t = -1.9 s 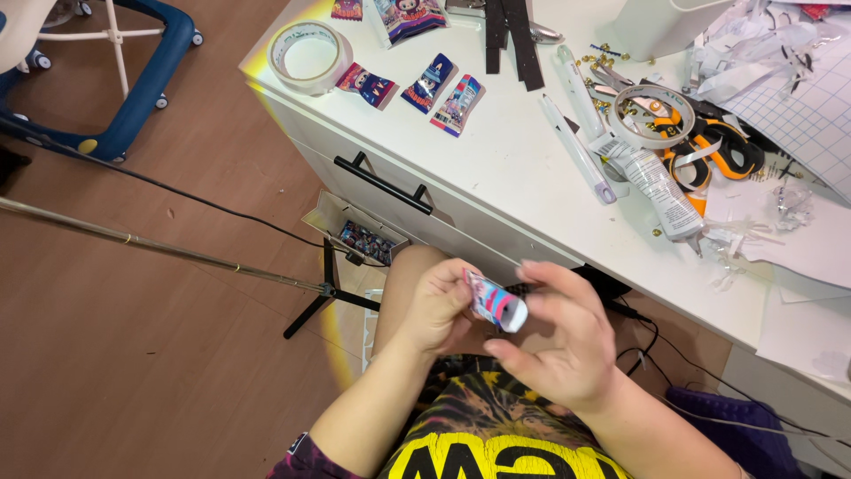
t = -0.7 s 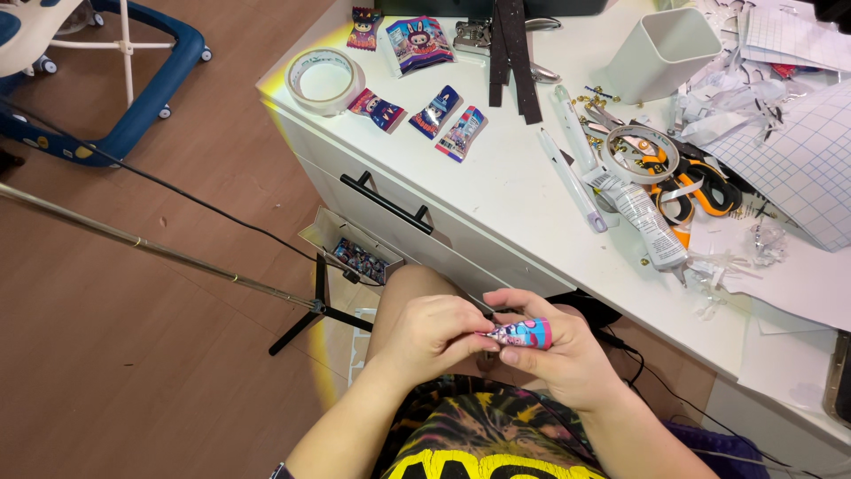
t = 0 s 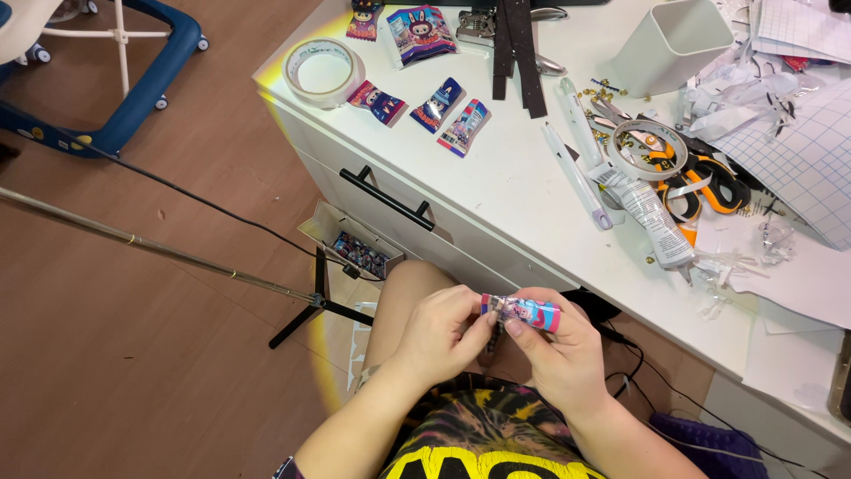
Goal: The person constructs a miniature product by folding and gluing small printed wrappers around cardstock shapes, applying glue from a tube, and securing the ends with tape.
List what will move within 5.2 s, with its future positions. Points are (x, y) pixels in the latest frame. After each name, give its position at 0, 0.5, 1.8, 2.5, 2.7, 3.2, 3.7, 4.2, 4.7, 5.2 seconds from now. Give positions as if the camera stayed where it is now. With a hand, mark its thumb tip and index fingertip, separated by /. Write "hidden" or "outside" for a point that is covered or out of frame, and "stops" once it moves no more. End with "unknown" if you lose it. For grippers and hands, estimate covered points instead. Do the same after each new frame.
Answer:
small blue and pink printed wrapper: (523, 313) (520, 317) (515, 323) (512, 322) (514, 307) (483, 311) (495, 334) (471, 300) (480, 334) (477, 315)
large silver and yellow glue tube: (648, 217) (648, 217) (648, 217) (648, 217) (648, 217) (648, 217) (648, 217) (648, 217) (646, 190) (696, 259)
left hand: (490, 310)/(477, 321) (492, 315)/(482, 314) (483, 307)/(478, 312) (479, 304)/(464, 318) (486, 309)/(482, 293) (466, 304)/(477, 304) (484, 322)/(495, 322) (474, 319)/(480, 288) (485, 351)/(486, 318) (470, 317)/(467, 296)
right hand: (510, 321)/(506, 309) (510, 325)/(507, 313) (501, 328)/(501, 318) (499, 330)/(504, 316) (509, 320)/(503, 309) (505, 333)/(524, 281) (491, 337)/(495, 317) (568, 283)/(583, 237) (667, 220)/(670, 202) (687, 275)/(672, 225)

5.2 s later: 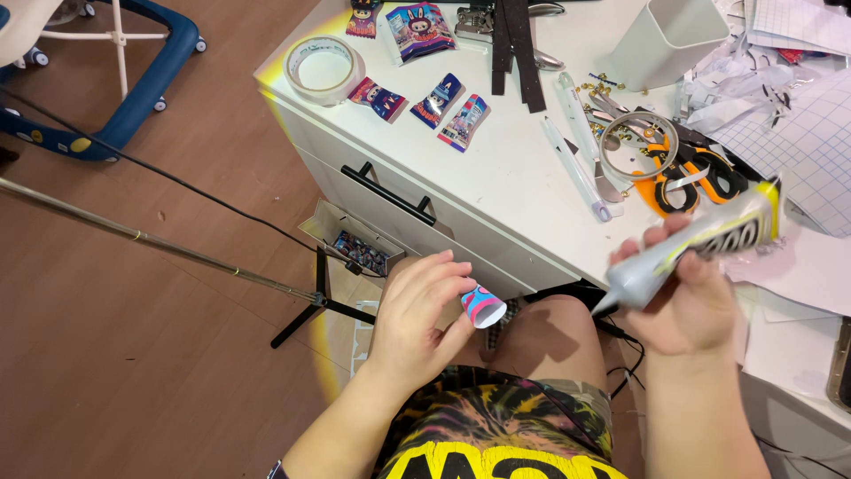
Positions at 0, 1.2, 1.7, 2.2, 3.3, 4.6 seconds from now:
small blue and pink printed wrapper: (480, 305) (489, 319) (492, 318) (500, 323) (508, 306) (511, 305)
large silver and yellow glue tube: (694, 246) (625, 337) (635, 340) (648, 345) (677, 367) (672, 348)
left hand: (473, 307)/(470, 286) (492, 335)/(486, 308) (498, 336)/(490, 310) (510, 343)/(500, 314) (504, 309)/(504, 290) (499, 298)/(495, 287)
right hand: (686, 263)/(671, 215) (556, 311)/(575, 305) (563, 311)/(558, 300) (567, 313)/(587, 302) (576, 319)/(608, 317) (580, 299)/(587, 302)

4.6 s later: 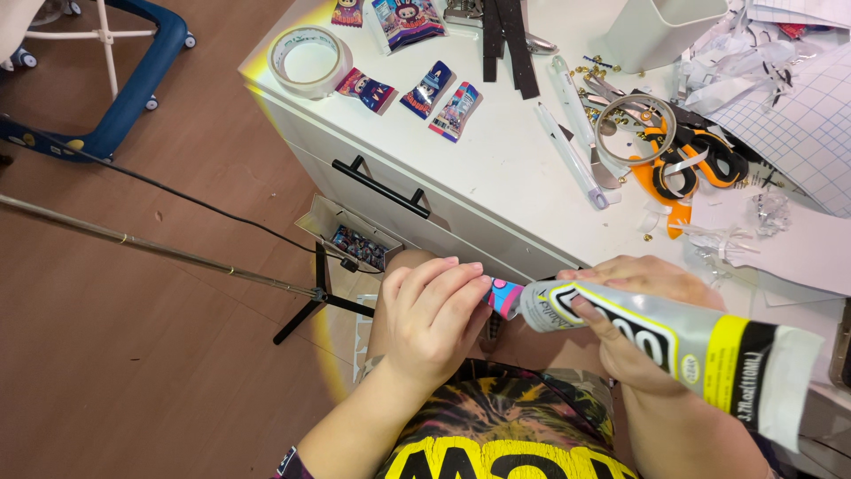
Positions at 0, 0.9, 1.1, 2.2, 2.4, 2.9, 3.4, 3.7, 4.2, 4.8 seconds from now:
large silver and yellow glue tube: (662, 342) (623, 318) (625, 315) (638, 310) (646, 315) (650, 308) (634, 304) (598, 299) (605, 296) (646, 307)
left hand: (491, 291)/(486, 280) (496, 302)/(486, 286) (507, 313)/(491, 290) (513, 332)/(504, 301) (520, 333)/(509, 302) (505, 311)/(492, 283) (499, 306)/(488, 282) (505, 319)/(493, 289) (498, 309)/(488, 282) (509, 320)/(500, 289)
right hand: (573, 290)/(580, 293) (553, 281)/(551, 284) (560, 267)/(574, 269) (557, 277)/(556, 275) (554, 275)/(558, 269) (565, 270)/(570, 285) (546, 283)/(546, 279) (566, 283)/(566, 257) (543, 285)/(563, 298) (559, 277)/(558, 276)

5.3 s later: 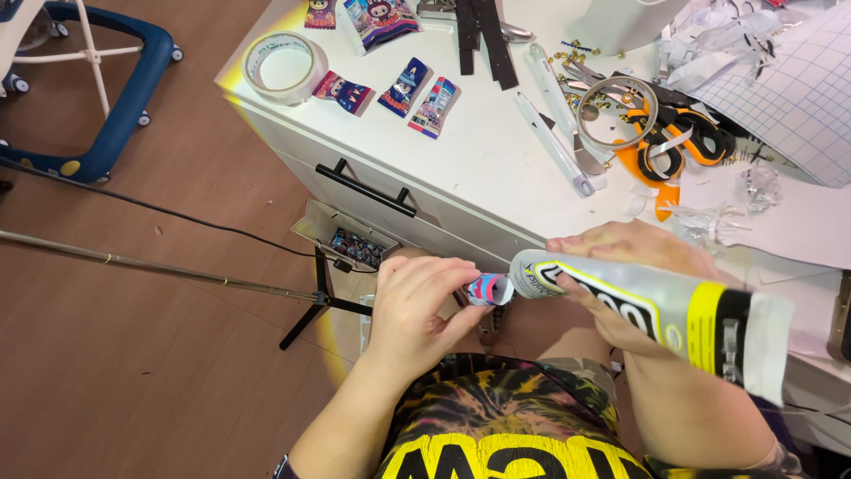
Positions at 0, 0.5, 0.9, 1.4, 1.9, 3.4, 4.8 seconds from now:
small blue and pink printed wrapper: (488, 289) (483, 295) (476, 263) (458, 262) (435, 245) (387, 235) (396, 130)
large silver and yellow glue tube: (646, 306) (644, 311) (662, 273) (674, 185) (643, 105) (620, 116) (620, 116)
left hand: (487, 298)/(476, 276) (496, 315)/(485, 282) (474, 272)/(465, 251) (466, 274)/(454, 248) (436, 255)/(439, 232) (372, 228)/(388, 220) (403, 110)/(386, 94)
right hand: (553, 272)/(567, 269) (554, 281)/(584, 255) (571, 274)/(578, 258) (666, 178)/(649, 161) (659, 132)/(661, 94) (715, 109)/(696, 106) (509, 171)/(504, 150)

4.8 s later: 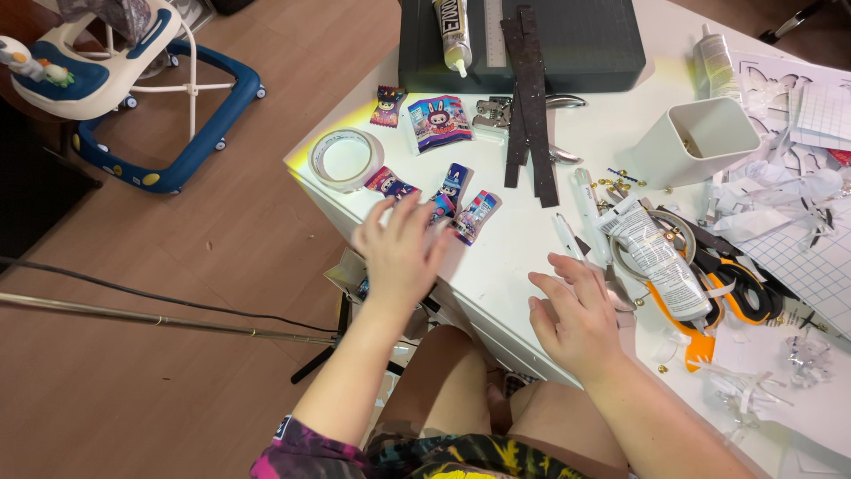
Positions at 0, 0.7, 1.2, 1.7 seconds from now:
small blue and pink printed wrapper: (435, 233) (424, 215) stops
left hand: (444, 222)/(430, 204) (448, 149)/(440, 124) (439, 148)/(431, 138) (421, 111)/(419, 122)
right hand: (536, 295)/(534, 276) (536, 295)/(532, 280) (538, 298)/(531, 289) (538, 299)/(532, 295)

